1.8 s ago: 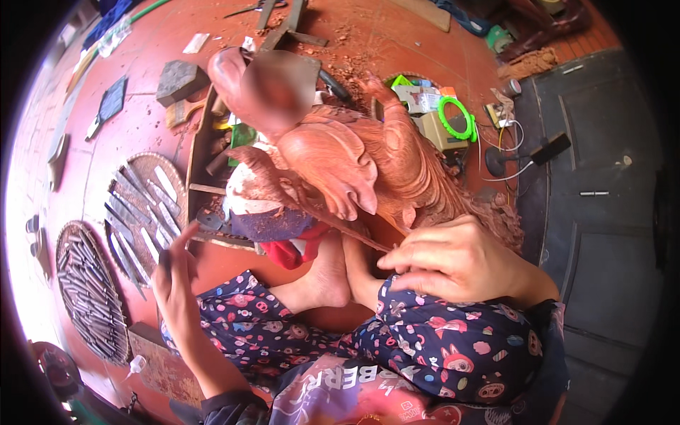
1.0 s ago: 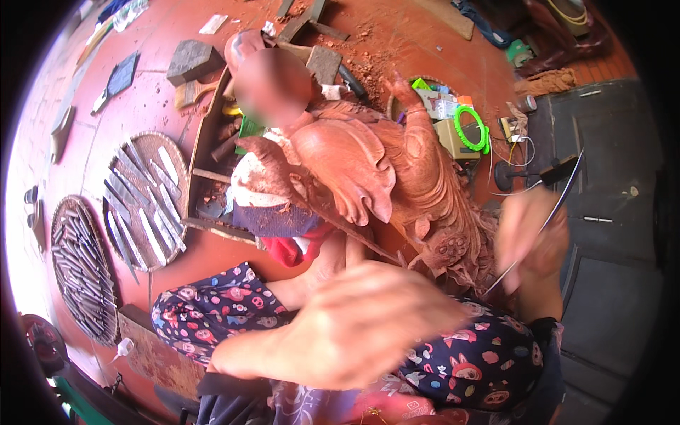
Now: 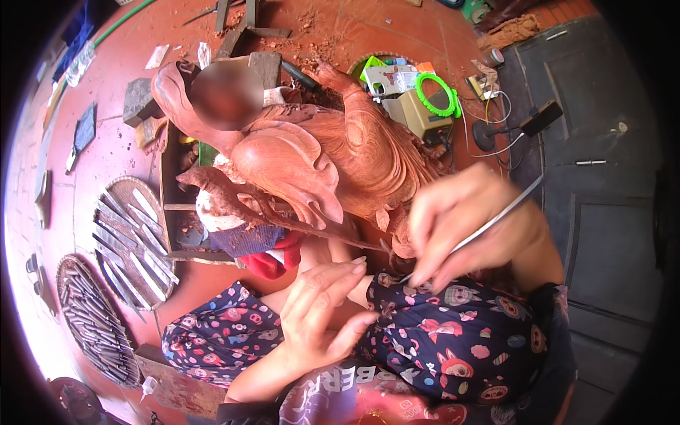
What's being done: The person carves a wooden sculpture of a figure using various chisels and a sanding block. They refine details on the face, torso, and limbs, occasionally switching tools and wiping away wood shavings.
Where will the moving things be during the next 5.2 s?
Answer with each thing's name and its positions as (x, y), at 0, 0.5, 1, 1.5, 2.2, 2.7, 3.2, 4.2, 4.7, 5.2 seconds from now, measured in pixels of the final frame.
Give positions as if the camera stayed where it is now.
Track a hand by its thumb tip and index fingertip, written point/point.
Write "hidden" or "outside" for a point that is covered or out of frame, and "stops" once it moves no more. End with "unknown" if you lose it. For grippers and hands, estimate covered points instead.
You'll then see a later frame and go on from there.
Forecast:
thin dark steel scraper blade: (475, 233) (204, 226) (126, 270) (119, 275) hidden hidden hidden hidden hidden hidden
left hand: (375, 307)/(368, 274) (224, 278)/(225, 279) (145, 280)/(140, 284) (148, 283)/(146, 291) (143, 328)/(140, 330) (158, 357)/(146, 350) (289, 280)/(277, 247) outside unknown
right hand: (439, 293)/(419, 270) (393, 270)/(377, 244) (408, 234)/(399, 229) (417, 240)/(410, 232) (443, 361)/(425, 346) (426, 348)/(412, 341) (430, 349)/(430, 340) unknown

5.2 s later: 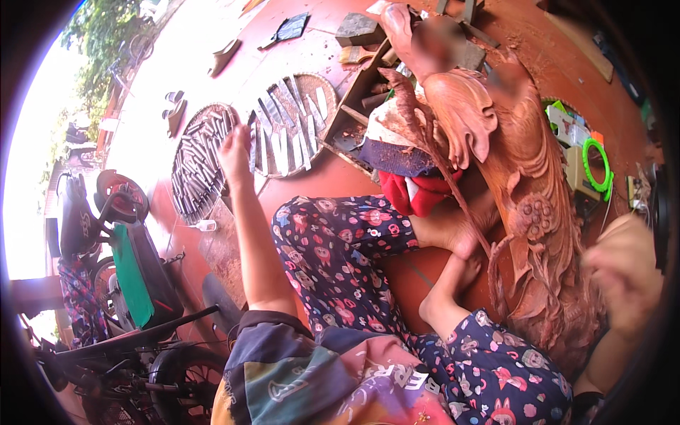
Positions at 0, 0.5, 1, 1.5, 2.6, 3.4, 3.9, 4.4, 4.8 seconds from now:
wide curved double-ended steel scraper: hidden hidden hidden hidden hidden hidden (263, 123) (255, 95) (566, 231)
left hand: (235, 134)/(239, 133) (278, 145)/(278, 145) (434, 199)/(447, 170) (477, 200)/(475, 140) (467, 218)/(481, 173) (305, 173)/(310, 169) (270, 128)/(268, 130) (261, 107)/(260, 110) (460, 202)/(481, 189)
right hand: (563, 293)/(564, 270) (498, 320)/(502, 309) (495, 317)/(485, 294) (492, 318)/(485, 300) (494, 311)/(492, 298) (500, 311)/(495, 293) (497, 326)/(492, 308) (503, 341)/(503, 320) (588, 307)/(546, 178)

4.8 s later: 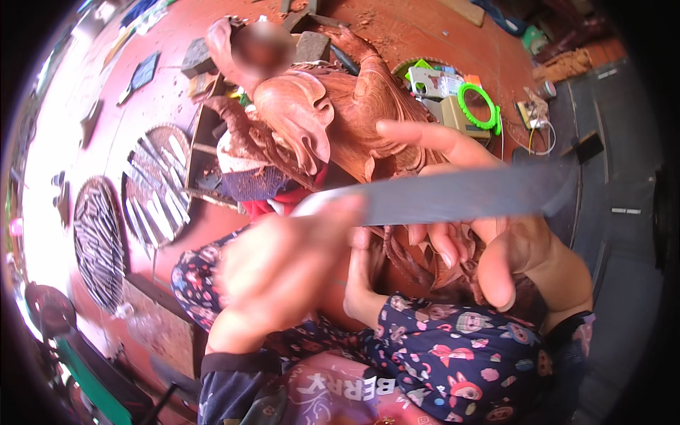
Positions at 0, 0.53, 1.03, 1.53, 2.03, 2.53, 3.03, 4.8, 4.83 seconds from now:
wide curved double-ended steel scraper: (441, 198) (466, 126) (472, 175) (462, 133) (462, 150) (442, 140) (450, 113) (434, 159) (438, 155)
left hand: (307, 221)/(320, 201) (475, 285)/(470, 224) (465, 264)/(455, 256) (496, 281)/(469, 245) (464, 260)/(444, 208) (332, 203)/(323, 146) (356, 180)/(344, 118) (356, 207)/(346, 137) (359, 209)/(350, 141)
right hand: (495, 287)/(395, 155) (455, 129)/(438, 116) (507, 203)/(457, 168) (449, 136)/(448, 130) (416, 141)/(429, 133) (380, 136)/(399, 134) (386, 126)/(409, 127) (374, 139)/(395, 138) (380, 143)/(399, 140)

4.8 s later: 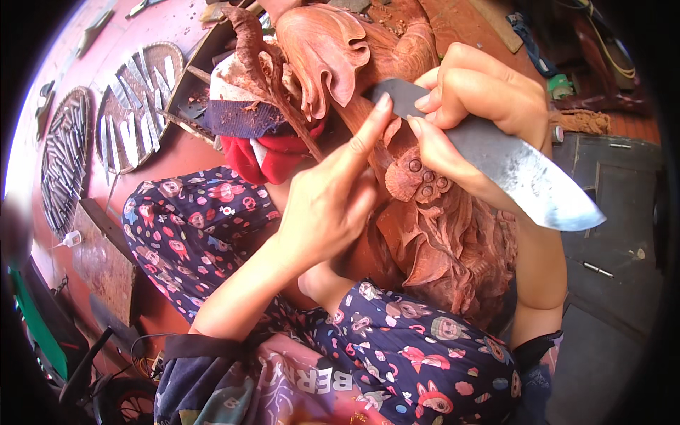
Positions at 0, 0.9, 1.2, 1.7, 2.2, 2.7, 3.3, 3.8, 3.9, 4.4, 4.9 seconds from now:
wide curved double-ended steel scraper: (483, 143) (542, 149) (522, 172) (446, 177) (452, 170) (487, 151) (480, 148) (477, 149) (484, 120) (476, 153) (480, 126)
left hand: (362, 174)/(385, 95) (378, 232)/(417, 171) (331, 230)/(341, 173) (329, 181)/(341, 123) (368, 189)/(390, 115) (380, 192)/(398, 103) (379, 199)/(404, 110) (403, 212)/(421, 118) (403, 202)/(419, 101) (399, 214)/(419, 121) (415, 200)/(429, 111)
right hand: (422, 107)/(450, 111) (492, 135)/(523, 132) (488, 142)/(521, 142) (404, 147)/(424, 137) (418, 144)/(440, 149) (434, 133)/(460, 138) (426, 136)/(454, 142) (440, 135)/(459, 140) (441, 113)/(463, 119) (442, 138)/(467, 149) (467, 114)/(492, 114)

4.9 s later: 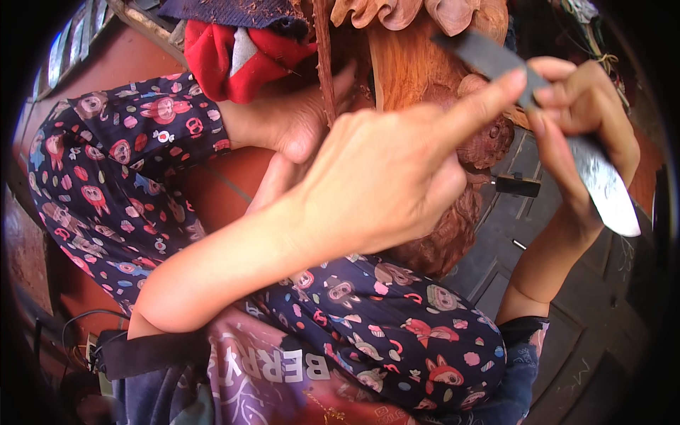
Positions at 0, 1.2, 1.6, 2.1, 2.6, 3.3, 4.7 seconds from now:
wide curved double-ended steel scraper: (555, 122) (562, 131) (555, 121) (543, 153) (534, 153) (562, 148) (566, 124)
left hand: (452, 158)/(507, 81) (452, 161)/(483, 80) (444, 153)/(468, 65) (434, 178)/(460, 86) (436, 177)/(458, 81) (442, 180)/(458, 97) (461, 172)/(488, 88)
right hand: (541, 104)/(564, 118) (516, 93)/(552, 117) (503, 80)/(542, 105) (494, 102)/(531, 126) (492, 108)/(529, 125) (506, 99)/(546, 112) (524, 96)/(558, 110)

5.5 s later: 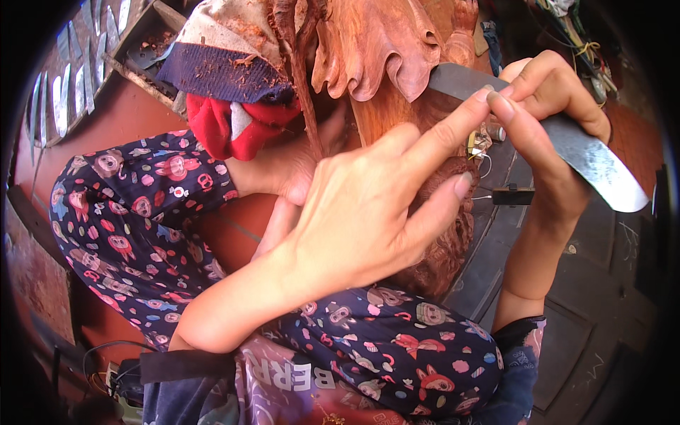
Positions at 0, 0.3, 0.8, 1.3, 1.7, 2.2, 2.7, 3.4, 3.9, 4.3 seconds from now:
wide curved double-ended steel scraper: (547, 125) (543, 121) (542, 152) (515, 162) (524, 191) (523, 152) (501, 159) (491, 166) (512, 156) (517, 169)
left hand: (439, 193)/(459, 112) (443, 191)/(465, 107) (453, 205)/(476, 119) (423, 208)/(441, 124) (416, 228)/(438, 149) (384, 214)/(388, 137) (380, 206)/(352, 120) (307, 182)/(325, 138) (290, 171)/(307, 138) (344, 195)/(366, 149)
right hand: (488, 119)/(521, 132) (491, 123)/(525, 137) (490, 131)/(520, 140) (468, 139)/(501, 155) (478, 167)/(511, 179) (500, 137)/(521, 136) (455, 136)/(484, 139) (453, 125)/(484, 144) (466, 112)/(496, 138) (469, 129)/(496, 153)

